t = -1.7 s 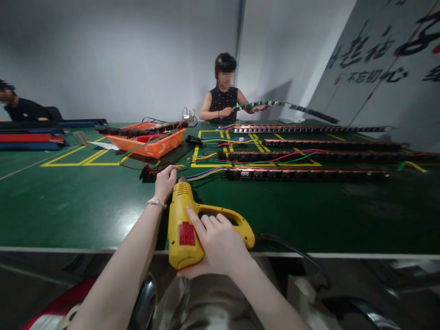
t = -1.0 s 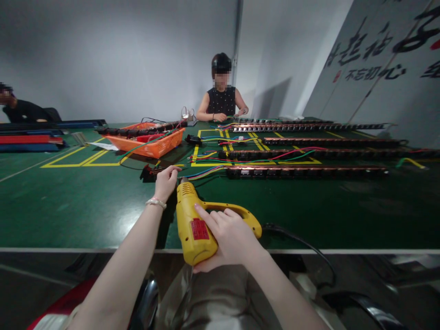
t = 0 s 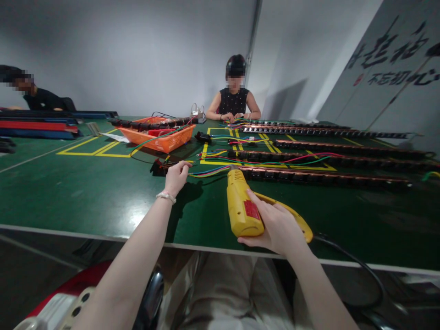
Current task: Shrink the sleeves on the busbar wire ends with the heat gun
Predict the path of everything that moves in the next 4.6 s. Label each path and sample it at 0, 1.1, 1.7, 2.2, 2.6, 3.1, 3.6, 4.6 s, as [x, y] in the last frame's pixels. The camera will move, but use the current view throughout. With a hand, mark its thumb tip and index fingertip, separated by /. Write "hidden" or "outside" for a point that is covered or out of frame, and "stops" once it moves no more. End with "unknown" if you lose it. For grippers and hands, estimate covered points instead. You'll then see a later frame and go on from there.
yellow heat gun: [249, 207] [204, 220] [197, 222] [214, 221] [237, 211] [249, 206] [236, 214] [198, 224]
right hand: [239, 239]/[249, 189] [188, 269]/[203, 202] [183, 273]/[197, 202] [207, 266]/[212, 202] [231, 247]/[237, 193] [239, 236]/[249, 188] [225, 252]/[235, 196] [184, 276]/[198, 205]

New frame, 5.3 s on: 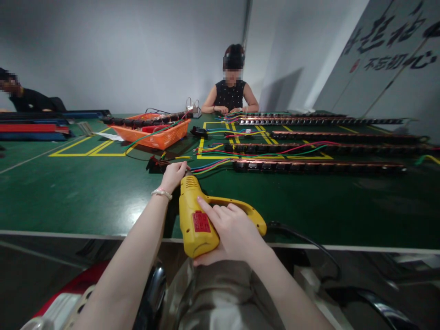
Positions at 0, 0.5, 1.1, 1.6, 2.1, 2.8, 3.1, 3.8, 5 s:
yellow heat gun: [201, 217] [228, 208] [245, 198] [238, 200] [212, 213] [197, 216] [200, 216] [236, 202] [224, 206]
right hand: [192, 263]/[199, 198] [223, 245]/[227, 189] [236, 228]/[245, 181] [229, 232]/[238, 184] [201, 253]/[212, 194] [185, 262]/[197, 198] [190, 260]/[199, 196] [232, 237]/[234, 185] [216, 242]/[226, 189]

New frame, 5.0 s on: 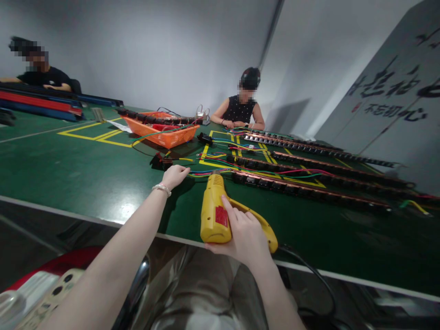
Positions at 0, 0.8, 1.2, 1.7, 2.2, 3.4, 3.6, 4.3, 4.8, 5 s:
yellow heat gun: [220, 212] [194, 216] [208, 217] [237, 210] [242, 209] [207, 219] [198, 220] [198, 220] [199, 220] [207, 219]
right hand: [207, 245]/[224, 196] [177, 257]/[197, 200] [197, 259]/[209, 199] [226, 241]/[239, 194] [232, 237]/[245, 194] [192, 262]/[209, 201] [183, 264]/[200, 202] [179, 266]/[200, 202] [182, 264]/[201, 201] [193, 260]/[207, 200]

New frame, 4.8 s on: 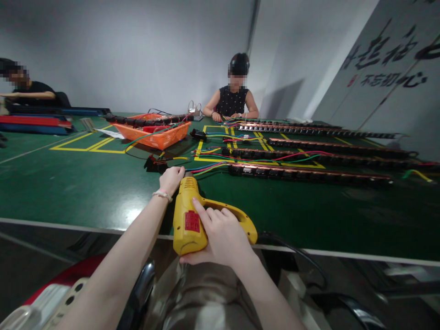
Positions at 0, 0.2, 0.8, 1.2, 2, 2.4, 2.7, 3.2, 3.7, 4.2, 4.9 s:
yellow heat gun: [195, 217] [203, 215] [234, 200] [233, 200] [186, 212] [190, 212] [205, 213] [232, 202] [236, 199] [224, 203] [190, 215]
right hand: [181, 262]/[195, 198] [192, 257]/[201, 197] [222, 231]/[234, 185] [223, 231]/[236, 186] [164, 251]/[190, 196] [172, 251]/[192, 197] [195, 250]/[205, 195] [224, 226]/[232, 186] [228, 218]/[238, 184] [211, 227]/[228, 188] [172, 258]/[191, 199]

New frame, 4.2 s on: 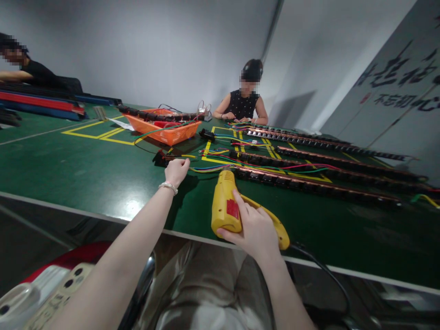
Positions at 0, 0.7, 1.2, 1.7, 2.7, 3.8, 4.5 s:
yellow heat gun: [231, 205] [197, 213] [205, 216] [229, 211] [242, 207] [201, 214] [218, 214]
right hand: [217, 227]/[236, 191] [178, 253]/[199, 198] [192, 256]/[207, 197] [219, 240]/[230, 193] [235, 227]/[244, 191] [184, 252]/[203, 197] [209, 250]/[220, 196]

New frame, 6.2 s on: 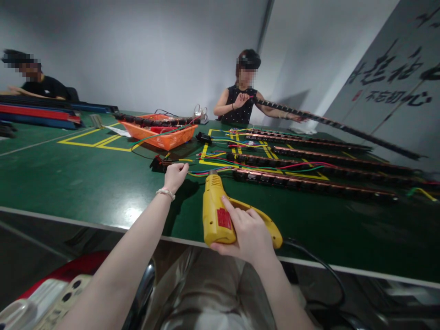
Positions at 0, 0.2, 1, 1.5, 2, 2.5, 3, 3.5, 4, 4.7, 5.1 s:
yellow heat gun: [223, 213] [209, 215] [201, 220] [228, 216] [246, 211] [242, 210] [212, 216] [197, 221] [200, 222] [236, 212] [241, 208]
right hand: [209, 246]/[224, 197] [194, 255]/[211, 200] [188, 264]/[202, 203] [220, 249]/[228, 198] [242, 233]/[248, 193] [236, 232]/[242, 194] [198, 253]/[215, 200] [180, 262]/[198, 203] [184, 265]/[201, 204] [226, 242]/[238, 198] [232, 233]/[245, 196]

